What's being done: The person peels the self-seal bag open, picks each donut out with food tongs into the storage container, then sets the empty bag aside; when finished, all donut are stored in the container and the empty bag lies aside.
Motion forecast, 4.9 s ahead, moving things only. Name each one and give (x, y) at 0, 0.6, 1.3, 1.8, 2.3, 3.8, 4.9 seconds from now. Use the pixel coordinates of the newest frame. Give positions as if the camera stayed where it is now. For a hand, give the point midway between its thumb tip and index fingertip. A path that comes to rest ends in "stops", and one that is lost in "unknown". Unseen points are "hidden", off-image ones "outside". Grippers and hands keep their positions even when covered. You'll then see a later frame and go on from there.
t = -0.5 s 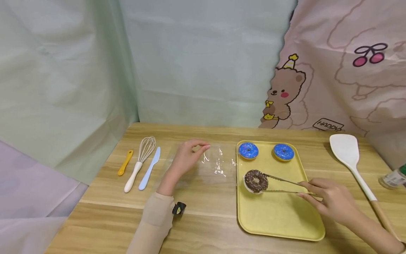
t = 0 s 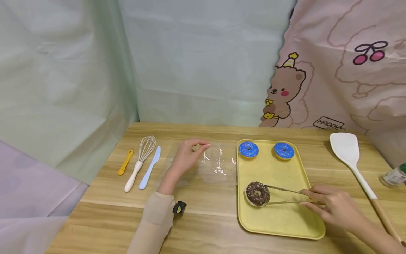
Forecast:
metal food tongs: (291, 197) (291, 194) (261, 168) (225, 158) (213, 158) (208, 160) (237, 164)
right hand: (294, 200) (296, 198) (264, 171) (230, 160) (214, 159) (216, 163) (240, 168)

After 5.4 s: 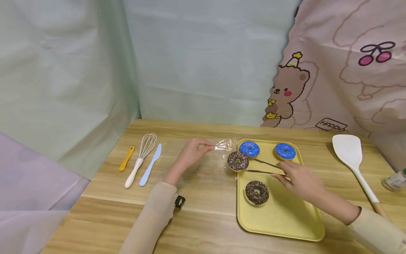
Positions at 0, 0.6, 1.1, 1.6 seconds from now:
metal food tongs: (264, 167) (292, 174) (323, 197) (328, 208)
chocolate sprinkled donut: (237, 162) (266, 163) (289, 183) (291, 194)
left hand: (207, 147) (205, 151) (192, 159) (185, 163)
right hand: (268, 173) (299, 182) (329, 207) (331, 217)

